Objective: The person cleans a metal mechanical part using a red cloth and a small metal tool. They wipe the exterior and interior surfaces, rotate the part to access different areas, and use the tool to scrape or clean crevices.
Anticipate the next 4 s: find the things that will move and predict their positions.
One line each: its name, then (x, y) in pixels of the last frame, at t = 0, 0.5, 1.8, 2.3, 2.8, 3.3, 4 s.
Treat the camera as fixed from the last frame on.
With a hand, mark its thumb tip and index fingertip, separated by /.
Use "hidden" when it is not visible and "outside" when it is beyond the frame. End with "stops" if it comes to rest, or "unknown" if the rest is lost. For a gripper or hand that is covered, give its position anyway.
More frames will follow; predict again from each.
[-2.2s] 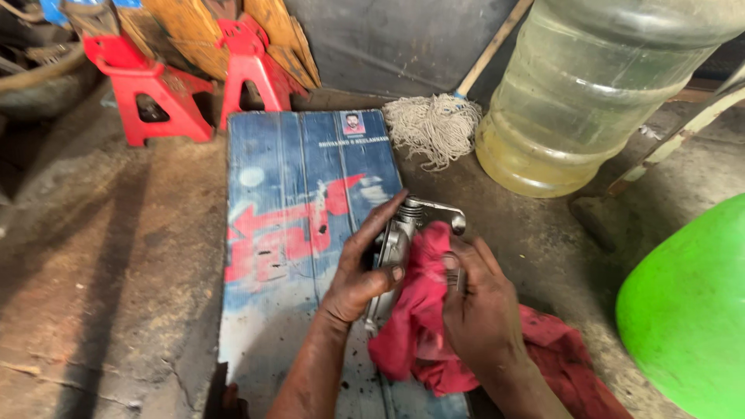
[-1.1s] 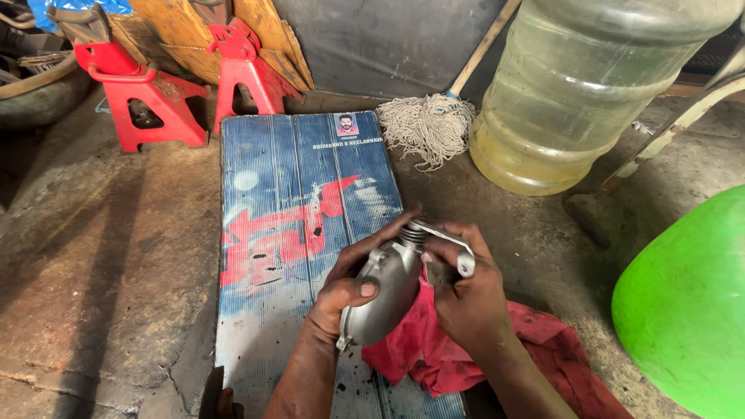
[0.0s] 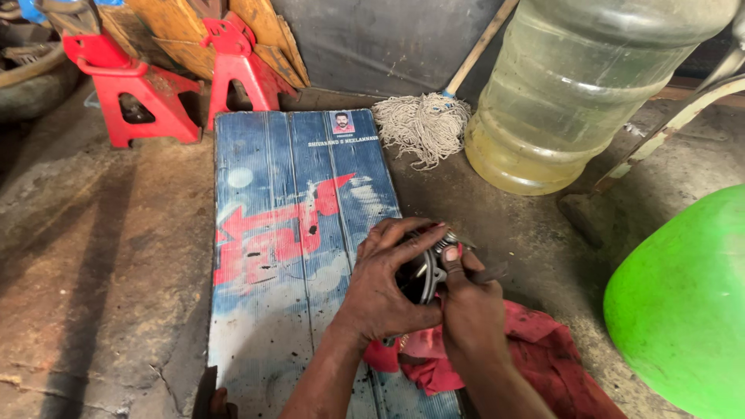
domed metal cover with spring lever: (417, 270) (361, 245) (405, 269) (388, 264) (374, 262) (373, 301) (363, 313)
red cloth: (477, 351) (437, 324) (479, 349) (463, 333) (452, 320) (445, 325) (468, 330)
small flat metal scraper: (520, 267) (531, 277) hidden hidden hidden hidden hidden
left hand: (437, 310)/(445, 230) (394, 278)/(378, 204) (428, 307)/(433, 233) (418, 309)/(418, 226) (391, 294)/(380, 195) (397, 357)/(400, 259) (411, 356)/(403, 250)
right hand: (452, 250)/(435, 243) (515, 247)/(491, 252) (439, 251)/(421, 239) (459, 246)/(458, 250) (479, 257)/(491, 278) (446, 268)/(426, 267) (429, 279)/(424, 276)

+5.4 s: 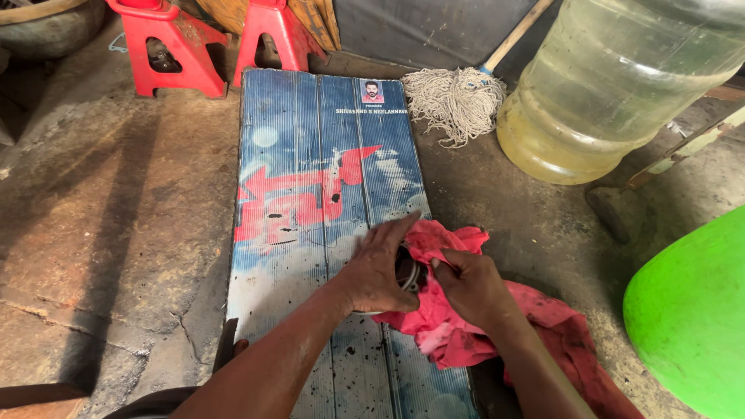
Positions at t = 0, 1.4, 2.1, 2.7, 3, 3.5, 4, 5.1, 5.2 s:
domed metal cover with spring lever: (393, 274) (407, 264) (402, 240) (401, 243) (408, 267) (451, 312) (338, 169) (405, 220) (406, 222)
red cloth: (477, 312) (484, 315) (487, 294) (488, 324) (497, 323) (516, 299) (456, 306) stops
left hand: (410, 310)/(414, 216) (429, 315)/(436, 224) (415, 298)/(423, 188) (422, 294)/(427, 199) (430, 323)/(453, 224) (442, 382)/(523, 313) (373, 205)/(311, 126) (424, 263)/(407, 166) (427, 265)/(411, 169)
right hand: (437, 266)/(439, 267) (448, 254)/(442, 255) (538, 218)/(540, 235) (445, 249)/(450, 248) (449, 251)/(449, 258) (542, 221)/(555, 228) (439, 246)/(428, 219) (473, 277)/(481, 263) (484, 270)/(491, 260)

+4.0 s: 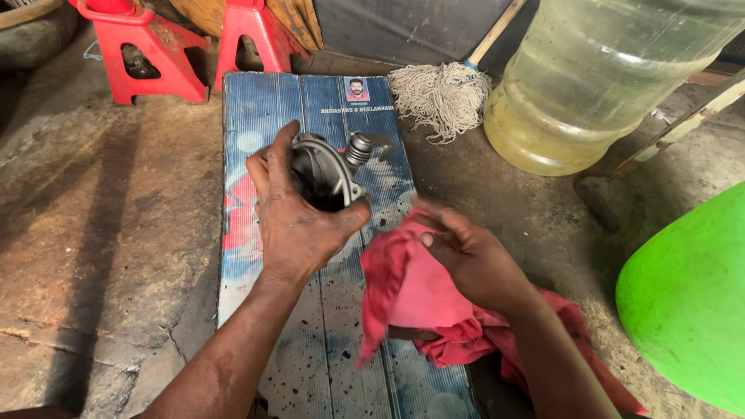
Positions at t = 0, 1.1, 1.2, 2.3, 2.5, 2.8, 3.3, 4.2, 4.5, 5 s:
domed metal cover with spring lever: (321, 172) (392, 220) (393, 223) (388, 218) (389, 221) (390, 221) (393, 222) (389, 219) (385, 220) (382, 215)
small flat metal scraper: hidden hidden hidden (435, 226) (436, 227) (436, 232) (437, 232) (446, 244) (441, 243) (441, 240)
left hand: (359, 207)/(292, 129) (414, 263)/(391, 166) (417, 266)/(396, 169) (416, 255)/(394, 171) (417, 265)/(397, 179) (425, 262)/(396, 178) (424, 260)/(397, 180) (425, 273)/(409, 186) (432, 255)/(397, 175) (417, 253)/(380, 161)
right hand: (428, 245)/(416, 218) (465, 273)/(472, 258) (475, 266)/(481, 255) (436, 237)/(442, 225) (434, 232)/(441, 226) (431, 237)/(440, 231) (433, 237)/(442, 236) (434, 236)/(440, 232) (427, 243)/(433, 237) (510, 204)/(497, 184)

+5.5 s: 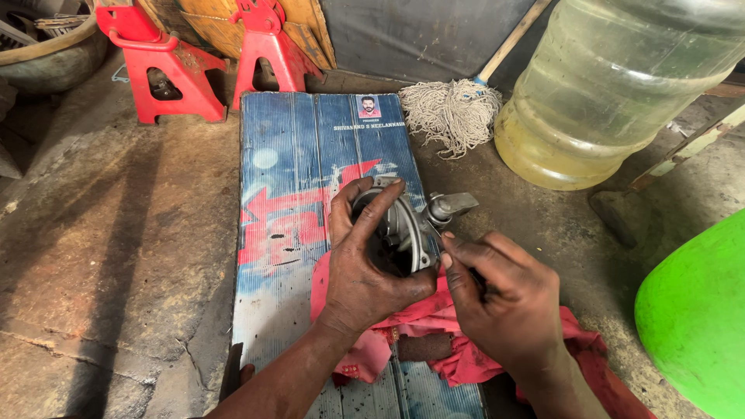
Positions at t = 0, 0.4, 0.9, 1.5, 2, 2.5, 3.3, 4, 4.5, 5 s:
domed metal cover with spring lever: (397, 230) (398, 234) (399, 231) (398, 234) (395, 232) (379, 216) (395, 236) (411, 264) (429, 310) (393, 262)
red cloth: (449, 324) (449, 324) (449, 324) (449, 324) (449, 324) (449, 324) (492, 330) (480, 332) (497, 345) (478, 314)
small flat metal scraper: (454, 251) (457, 262) (457, 247) (456, 253) (444, 244) (493, 245) hidden hidden (504, 240) (578, 225)
left hand: (428, 272)/(399, 184) (431, 270)/(401, 188) (426, 269)/(399, 187) (425, 266)/(400, 187) (426, 267)/(400, 187) (410, 246)/(378, 175) (431, 272)/(403, 202) (434, 327)/(448, 219) (451, 386)/(500, 292) (409, 329)/(435, 237)
right hand: (451, 256)/(450, 240) (448, 261)/(451, 246) (457, 251)/(458, 244) (450, 250)/(455, 247) (444, 249)/(448, 239) (479, 258)/(484, 235) (421, 254)/(423, 234) (467, 258)/(464, 245) (475, 251)/(481, 254) (550, 223)/(554, 229)

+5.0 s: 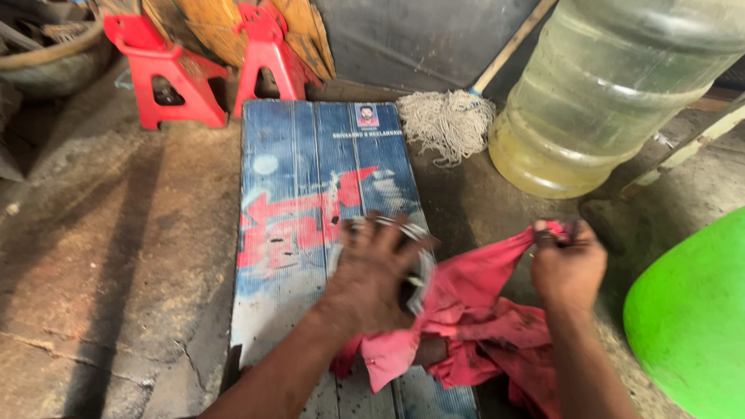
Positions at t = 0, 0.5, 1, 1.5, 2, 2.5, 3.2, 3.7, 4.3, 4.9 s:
domed metal cover with spring lever: (390, 265) (369, 233) (390, 271) (411, 277) (396, 260) (398, 259) (399, 287) (377, 277) (378, 277) (394, 281)
red cloth: (471, 317) (458, 320) (466, 335) (484, 330) (466, 345) (471, 349) (472, 345) (494, 339) (485, 349) (470, 349)
small flat metal scraper: (568, 232) (530, 226) (548, 224) (562, 223) (460, 241) hidden hidden hidden hidden hidden
left hand: (405, 331)/(431, 242) (393, 288)/(390, 191) (419, 335)/(448, 232) (435, 331)/(427, 230) (427, 304)/(397, 204) (417, 322)/(417, 218) (408, 282)/(398, 205) (340, 247)/(391, 239) (339, 239)/(385, 229) (369, 245)/(399, 206)
right hand: (542, 229)/(545, 236) (485, 235)/(492, 242) (449, 267)/(449, 271) (535, 230)/(532, 237) (425, 258)/(422, 244) (435, 279)/(427, 257) (426, 256)/(426, 246) (419, 266)/(416, 263) (424, 256)/(424, 262) (427, 253)/(424, 251)

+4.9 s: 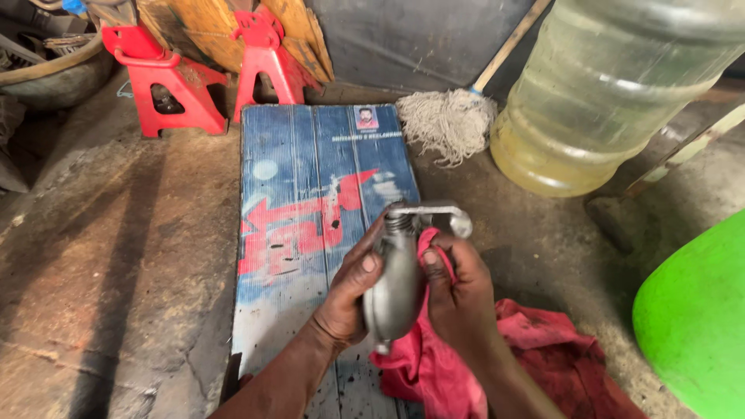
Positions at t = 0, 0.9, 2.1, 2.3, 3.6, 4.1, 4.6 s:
domed metal cover with spring lever: (393, 285) (399, 264) (387, 252) (371, 248) (372, 270) (369, 257) (396, 243)
red cloth: (471, 355) (474, 353) (477, 348) (471, 349) (466, 349) (454, 343) (467, 355)
small flat metal scraper: hidden (428, 300) hidden hidden hidden (431, 293) (416, 330)
left hand: (367, 249)/(398, 208) (422, 261)/(394, 201) (401, 258)/(386, 190) (351, 226)/(371, 183) (370, 239)/(405, 212) (372, 220)/(394, 200) (427, 285)/(410, 202)
right hand: (427, 255)/(425, 253) (445, 247)/(418, 233) (403, 278)/(402, 249) (407, 263)/(403, 259) (413, 260)/(410, 233) (445, 238)/(433, 254) (440, 252)/(434, 255)

